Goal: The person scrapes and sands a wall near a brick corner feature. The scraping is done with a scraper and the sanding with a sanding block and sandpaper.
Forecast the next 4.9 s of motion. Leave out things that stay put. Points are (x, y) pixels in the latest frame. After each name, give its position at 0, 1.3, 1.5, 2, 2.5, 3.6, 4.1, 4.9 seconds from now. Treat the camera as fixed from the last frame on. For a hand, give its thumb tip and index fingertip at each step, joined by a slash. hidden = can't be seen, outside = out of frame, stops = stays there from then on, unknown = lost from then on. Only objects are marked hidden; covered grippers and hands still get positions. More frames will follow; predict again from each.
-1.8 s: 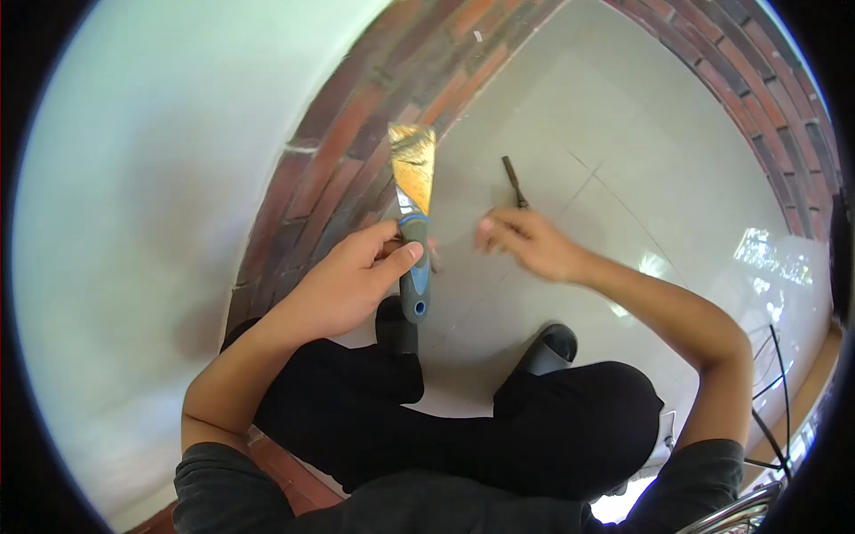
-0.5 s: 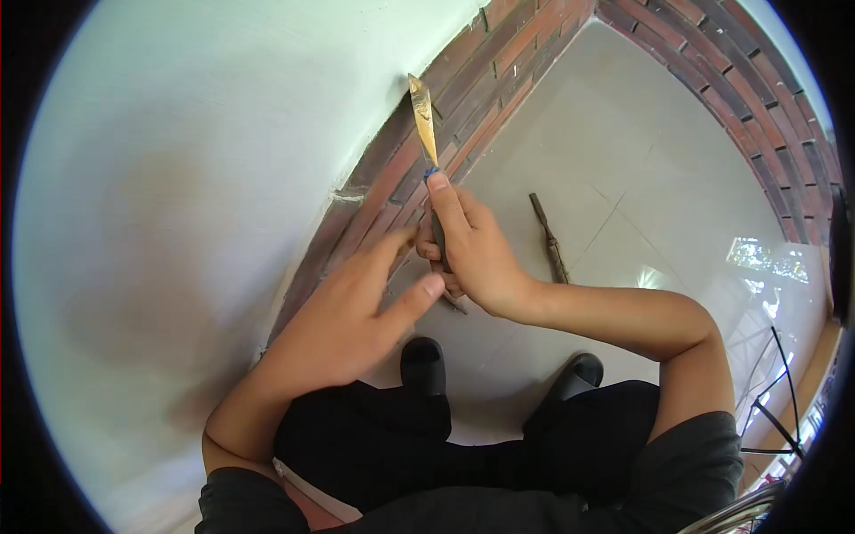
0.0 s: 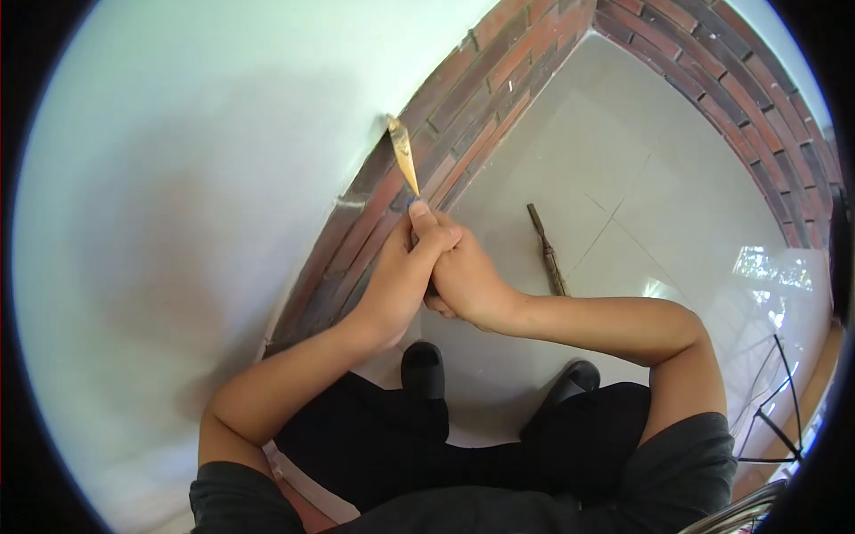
rusty scraper with gray and blue handle: (415, 199) (478, 107) (429, 190) (442, 238) (448, 287) (455, 313) (434, 289) (439, 290)
folded brown speckled sandpaper: (454, 301) (454, 301) (454, 301) (454, 301) (448, 247) (480, 58) (509, 65) (483, 53)
left hand: (451, 220)/(452, 227) (437, 202)/(444, 189) (438, 199)/(462, 220) (444, 259)/(421, 265) (440, 301)/(420, 298) (446, 326)/(424, 323) (428, 300)/(411, 296) (436, 302)/(419, 296)
right hand: (420, 201)/(418, 252) (485, 102)/(460, 147) (430, 210)/(418, 228) (455, 282)/(474, 273) (444, 263)/(456, 254) (497, 53)/(514, 55) (506, 64)/(519, 64) (471, 64)/(487, 50)

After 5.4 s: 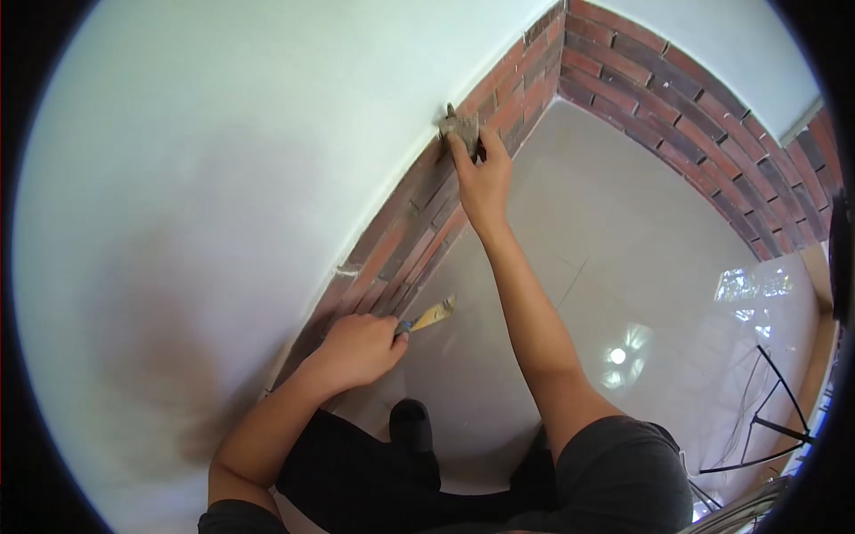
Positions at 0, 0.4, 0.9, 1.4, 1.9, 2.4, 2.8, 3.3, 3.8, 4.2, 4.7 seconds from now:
rusty scraper with gray and blue handle: (406, 326) (376, 284) (382, 290) (385, 298) (388, 304) (400, 307) (404, 317) (404, 320) (410, 323) stops
folded brown speckled sandpaper: (460, 129) (458, 135) (447, 147) (451, 140) (454, 139) (444, 152) (457, 136) (442, 151) (439, 163) (443, 151) (444, 158)
left hand: (404, 336)/(385, 338) (377, 300)/(361, 309) (387, 309)/(368, 314) (390, 319)/(375, 321) (393, 323)/(377, 326) (405, 325)/(385, 330) (409, 337)/(389, 342) (404, 337)/(392, 337) (415, 341)/(393, 349) stops
right hand: (455, 136)/(462, 131) (456, 137)/(459, 131) (447, 146)/(449, 140) (450, 142)/(454, 139) (448, 140)/(453, 134) (440, 154)/(445, 152) (454, 134)/(459, 134) (440, 149)/(445, 145) (439, 159)/(441, 154) (440, 153)/(443, 142) (442, 153)/(445, 149)

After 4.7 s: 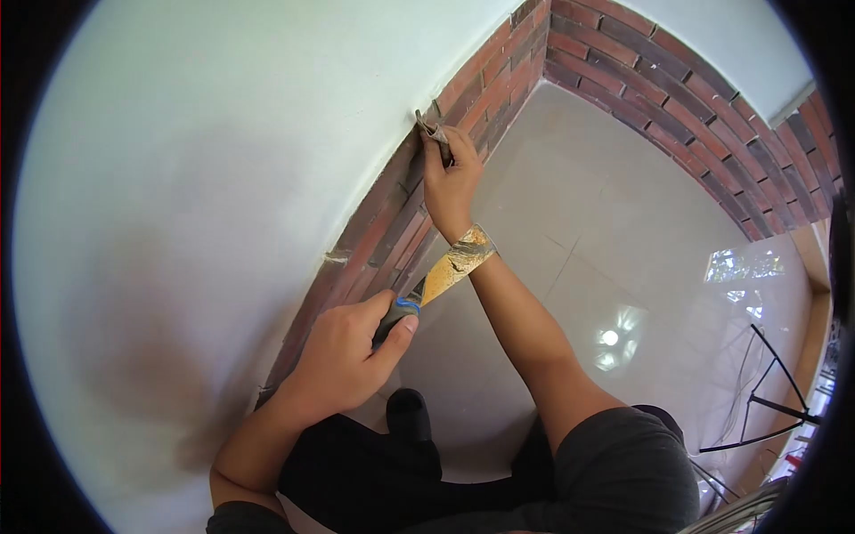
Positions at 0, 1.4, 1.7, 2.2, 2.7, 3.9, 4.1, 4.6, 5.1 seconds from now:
rusty scraper with gray and blue handle: (409, 303) (421, 306) (424, 303) (430, 302) (430, 297) (376, 236) (396, 230) (408, 197) (403, 217)
folded brown speckled sandpaper: (434, 136) (451, 108) (440, 126) (445, 122) (440, 131) (517, 217) stops
left hand: (412, 320)/(389, 331) (423, 325)/(407, 330) (428, 320)/(410, 326) (432, 317)/(415, 324) (434, 312)/(418, 321) (385, 256)/(381, 252) (389, 255)/(383, 243) (396, 267)/(371, 236) (400, 273)/(363, 222)
right hand: (431, 133)/(434, 129) (441, 117)/(445, 114) (433, 129)/(436, 126) (437, 125)/(440, 121) (430, 132)/(432, 127) (396, 257)/(363, 264) (399, 244)/(370, 259) (409, 207)/(391, 231) (402, 220)/(385, 242)

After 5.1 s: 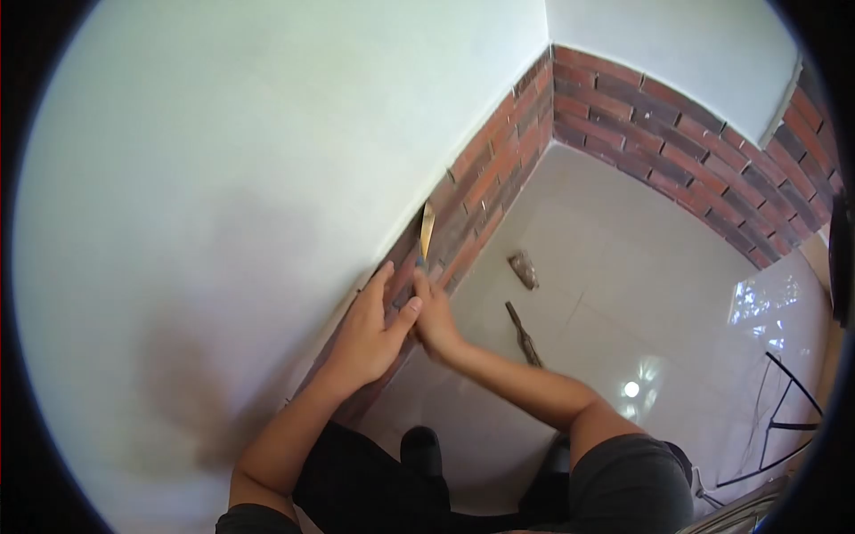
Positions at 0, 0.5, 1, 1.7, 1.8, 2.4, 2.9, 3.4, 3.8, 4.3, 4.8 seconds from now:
rusty scraper with gray and blue handle: (421, 264) (419, 268) (430, 265) (434, 257) (429, 258) (452, 235) (439, 252) (448, 236) (445, 245) (422, 288) (409, 305)
left hand: (414, 303)/(388, 264) (422, 307)/(392, 262) (416, 330)/(394, 275) (418, 345)/(400, 283) unknown
right hand: (420, 266)/(406, 284) (416, 273)/(407, 298) (432, 265)/(428, 300) (434, 257)/(433, 289) (431, 261)/(430, 294) (448, 239)/(446, 267) (434, 258)/(433, 284) (443, 240)/(443, 268) (441, 250)/(442, 279) (417, 294)/(421, 309) (405, 315)/(412, 335)

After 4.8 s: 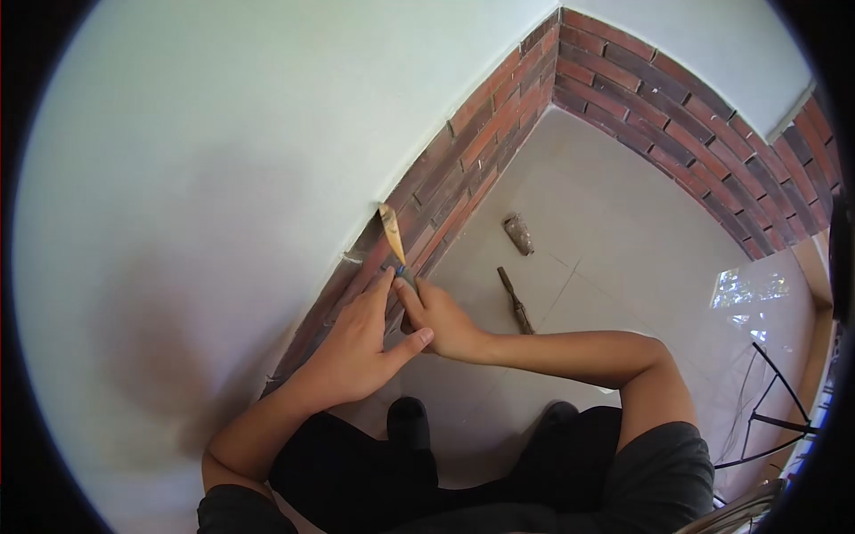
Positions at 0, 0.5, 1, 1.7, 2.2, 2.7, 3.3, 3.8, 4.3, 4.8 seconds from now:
rusty scraper with gray and blue handle: (402, 270) (410, 256) (435, 216) (404, 296) (405, 328) (412, 340) (417, 353) (447, 345) (304, 242) (340, 222)
folded brown speckled sandpaper: (518, 234) (518, 234) (518, 234) (518, 234) (531, 212) (515, 177) (454, 195) (449, 133) (400, 225) (446, 223)
left hand: (430, 336)/(387, 272) (425, 343)/(382, 278) (429, 334)/(387, 276) (408, 312)/(389, 326) (405, 346)/(379, 357) (411, 357)/(386, 367) (416, 371)/(392, 377) (438, 360)/(422, 361) (361, 255)/(348, 256) (414, 250)/(391, 241)
right hand: (399, 281)/(405, 303) (405, 265)/(413, 287) (428, 224)/(426, 250) (478, 263)/(492, 250) (530, 219)/(538, 209) (503, 188)/(525, 171) (455, 190)/(451, 184) (449, 126)/(454, 121) (423, 200)/(413, 173) (487, 162)/(455, 154)

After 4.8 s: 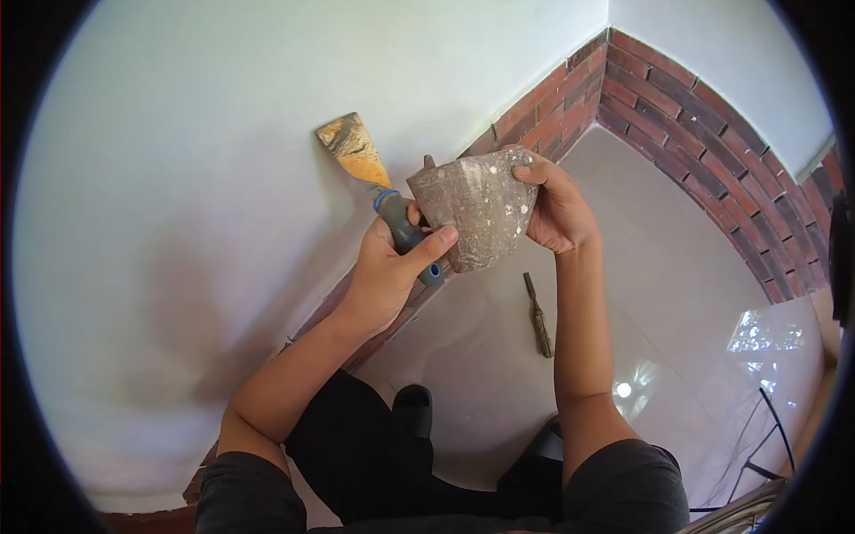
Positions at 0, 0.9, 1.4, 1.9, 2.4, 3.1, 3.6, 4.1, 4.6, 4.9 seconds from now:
rusty scraper with gray and blue handle: (385, 198) (390, 209) (383, 215) (357, 212) (335, 221) (303, 262) (322, 252) (336, 251) (343, 262) (333, 252)
folded brown speckled sandpaper: (477, 208) (483, 229) (478, 233) (450, 221) (519, 152) (420, 199) (420, 194) (413, 206) (430, 190) (426, 193)
left hand: (446, 231)/(427, 221) (440, 235)/(424, 234) (448, 263)/(413, 250) (438, 236)/(392, 243) (405, 236)/(379, 236) (362, 279)/(339, 275) (374, 275)/(354, 269) (383, 273)/(368, 269) (393, 285)/(373, 277) (382, 273)/(363, 269)
right hand: (519, 162)/(493, 153) (513, 211)/(508, 191) (533, 199)/(521, 174) (512, 168)/(473, 187) (518, 152)/(517, 142) (408, 226)/(426, 192) (410, 225)/(425, 189) (398, 240)/(415, 203) (417, 217)/(439, 184) (412, 220)/(435, 185)

